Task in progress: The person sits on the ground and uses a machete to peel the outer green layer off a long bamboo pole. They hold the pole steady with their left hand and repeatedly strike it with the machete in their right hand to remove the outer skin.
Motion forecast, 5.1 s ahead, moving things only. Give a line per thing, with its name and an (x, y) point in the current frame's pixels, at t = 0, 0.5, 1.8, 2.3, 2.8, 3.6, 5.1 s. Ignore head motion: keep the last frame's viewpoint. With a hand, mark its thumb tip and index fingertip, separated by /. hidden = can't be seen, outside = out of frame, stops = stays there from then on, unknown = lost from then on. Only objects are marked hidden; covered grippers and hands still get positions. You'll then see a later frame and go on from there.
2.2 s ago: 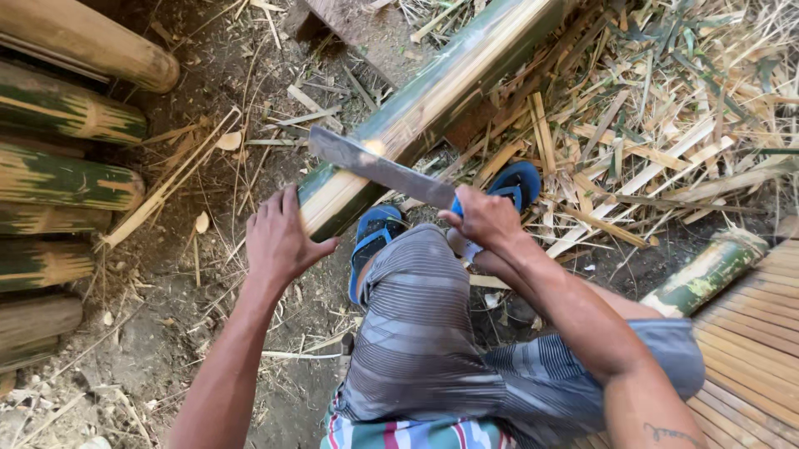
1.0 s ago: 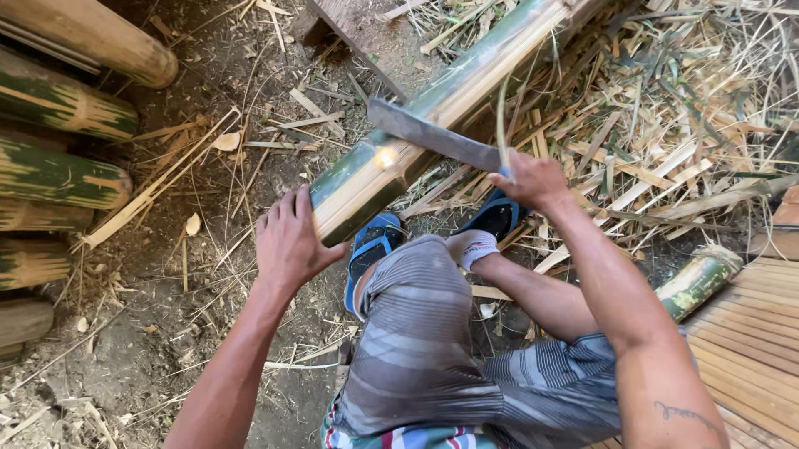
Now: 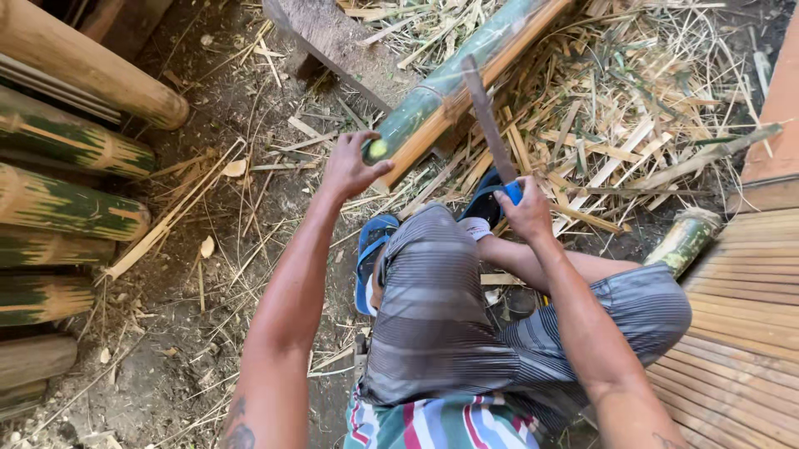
machete with blue handle: (492, 131) (498, 125) (556, 96) (457, 130) (497, 104) (468, 117) (524, 90)
long green bamboo pole: (477, 65) (469, 89) (469, 97) (467, 103) (457, 100) (459, 95) (461, 93)
left hand: (393, 175)/(370, 134) (410, 191)/(369, 142) (408, 199)/(366, 152) (407, 191)/(369, 156) (406, 187)/(370, 154) (401, 182)/(376, 155) (404, 177)/(376, 148)
right hand: (495, 192)/(517, 180) (507, 170)/(525, 171) (546, 136)/(546, 159) (479, 174)/(492, 184) (506, 146)/(515, 160) (485, 162)/(498, 172) (520, 134)/(527, 149)

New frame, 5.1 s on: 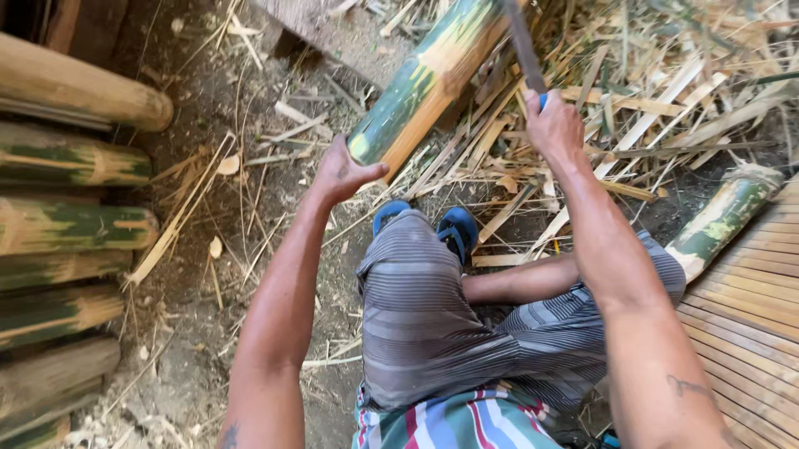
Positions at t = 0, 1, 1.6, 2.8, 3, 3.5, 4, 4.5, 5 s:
machete with blue handle: (524, 47) (473, 100) (385, 178) (395, 161) (497, 82) (414, 124) (386, 158) (468, 81) (427, 123)
long green bamboo pole: (443, 65) (447, 2) (444, 53) (439, 53) (440, 57) (430, 61) (421, 67) (420, 68) (425, 52)
left hand: (386, 173)/(355, 139) (333, 178)/(310, 138) (354, 213)/(308, 163) (347, 209)/(307, 163) (348, 210)/(306, 163) (340, 207)/(313, 166) (334, 201)/(312, 162) (338, 201)/(311, 164) (315, 145)/(307, 155)
right hand: (523, 102)/(533, 118) (485, 173)/(509, 168) (437, 197)/(461, 189) (448, 187)/(471, 185) (498, 136)/(508, 158) (442, 181)/(459, 185) (436, 205)/(460, 200) (483, 146)/(490, 162) (453, 180)/(474, 178)

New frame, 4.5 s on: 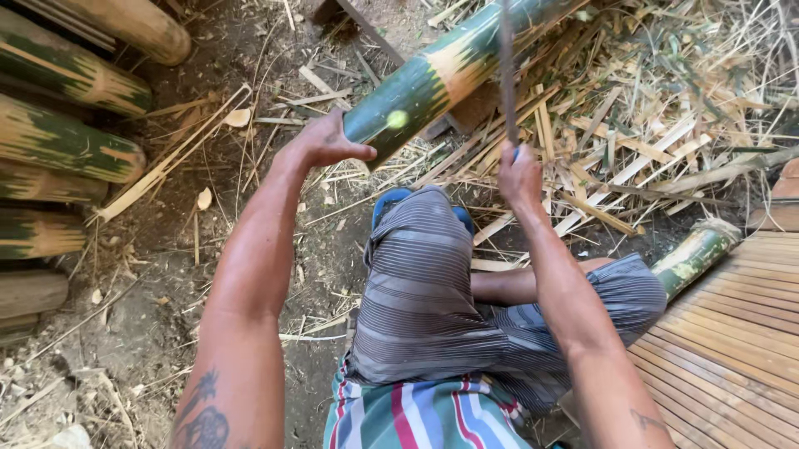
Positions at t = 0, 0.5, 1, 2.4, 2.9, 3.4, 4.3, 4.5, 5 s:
machete with blue handle: (508, 81) (461, 112) (464, 113) (456, 116) (464, 98) (432, 142) (472, 95) (422, 144) (497, 86)
long green bamboo pole: (472, 56) (479, 45) (481, 35) (493, 52) (495, 48) (482, 60) (469, 67) (472, 64) (477, 57)
left hand: (371, 161)/(348, 124) (357, 106)/(346, 115) outside (377, 174)/(342, 129) (378, 170)/(343, 126) (372, 173)/(341, 128) (370, 171)/(339, 127) (368, 165)/(341, 126) (368, 160)/(343, 120)
right hand: (509, 142)/(509, 160) (474, 168)/(490, 172) (476, 169)/(486, 182) (481, 161)/(494, 173) (488, 150)/(500, 162) (471, 179)/(489, 179) (484, 151)/(494, 166) (462, 181)/(480, 176) (498, 148)/(500, 163)

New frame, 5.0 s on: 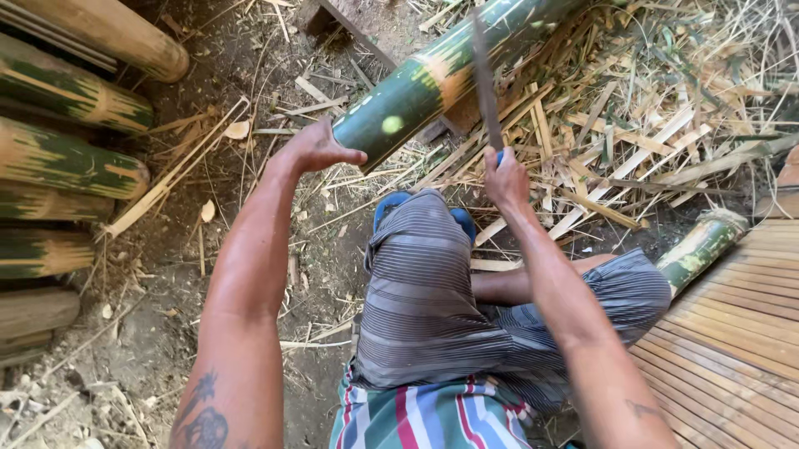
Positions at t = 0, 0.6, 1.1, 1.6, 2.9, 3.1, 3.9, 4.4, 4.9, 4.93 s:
machete with blue handle: (487, 87) (426, 126) (490, 96) (431, 148) (424, 140) (450, 113) (449, 125) (467, 100) (465, 116) (498, 104)
long green bamboo pole: (464, 60) (484, 63) (488, 68) (480, 73) (485, 74) (476, 68) (474, 65) (456, 71) (467, 69) (467, 70)
left hand: (360, 168)/(334, 130) (376, 180)/(343, 141) (378, 187)/(341, 145) (384, 186)/(347, 138) (380, 176)/(344, 119) (381, 175)/(346, 122) (376, 172)/(341, 121) (370, 163)/(342, 125) (371, 171)/(341, 128) (371, 172)/(341, 129)
right hand: (491, 149)/(494, 165) (457, 181)/(479, 181) (497, 150)/(515, 163) (476, 188)/(499, 195) (467, 180)/(484, 177) (471, 175)/(486, 182) (488, 161)/(504, 170) (479, 161)/(489, 171) (490, 156)/(500, 167) (504, 149)/(510, 163)

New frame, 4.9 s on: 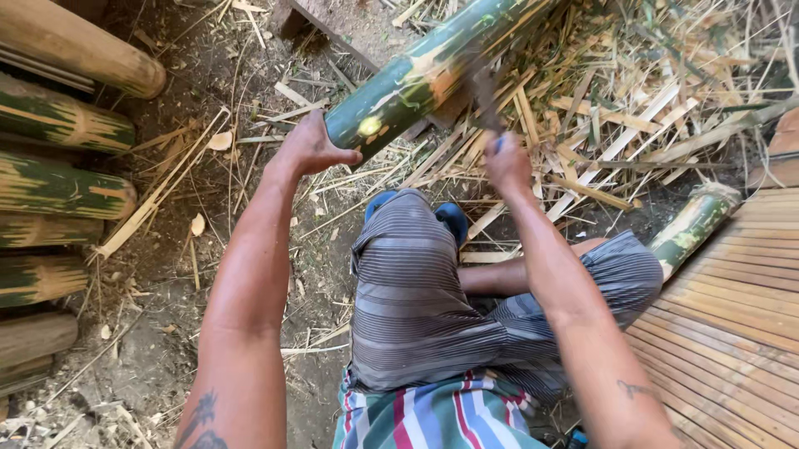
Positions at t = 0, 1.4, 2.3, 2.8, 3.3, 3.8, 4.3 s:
machete with blue handle: (484, 90) (440, 119) (469, 100) (563, 92) (397, 135) (413, 134) (453, 101)
long green bamboo pole: (449, 56) (475, 52) (469, 62) (477, 42) (486, 43) (483, 50) (469, 60)
left hand: (358, 167)/(325, 125) (372, 172)/(343, 130) (381, 181)/(340, 128) (364, 164)/(327, 108) (369, 165)/(328, 109) (367, 165)/(330, 114) (373, 175)/(333, 117)
right hand: (493, 135)/(500, 150) (469, 172)/(483, 171) (488, 151)/(508, 156) (546, 149)/(553, 164) (449, 162)/(468, 162) (458, 177)/(478, 180) (474, 152)/(496, 161)

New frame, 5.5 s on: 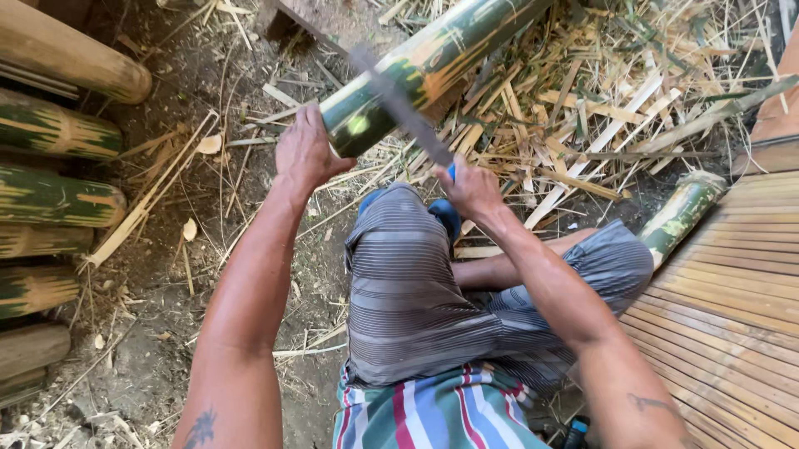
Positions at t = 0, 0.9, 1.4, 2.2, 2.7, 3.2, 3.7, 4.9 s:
machete with blue handle: (408, 115) (414, 107) (564, 53) (499, 90) (489, 81) (463, 88) (478, 74) (509, 35)
long green bamboo pole: (447, 52) (445, 42) (448, 44) (509, 3) outside (446, 43) (429, 55) (401, 78)
left hand: (353, 164)/(311, 103) (352, 161)/(312, 105) (353, 163)/(310, 105) (457, 101)/(444, 14) (418, 102)/(409, 23) (332, 201)/(308, 117) (345, 186)/(307, 106) (360, 178)/(331, 100)
right hand: (438, 167)/(457, 162) (447, 155)/(464, 164) (540, 109)/(530, 129) (490, 148)/(505, 156) (489, 143)/(504, 148) (468, 151)/(488, 145) (491, 136)/(507, 136) (529, 76)/(538, 97)

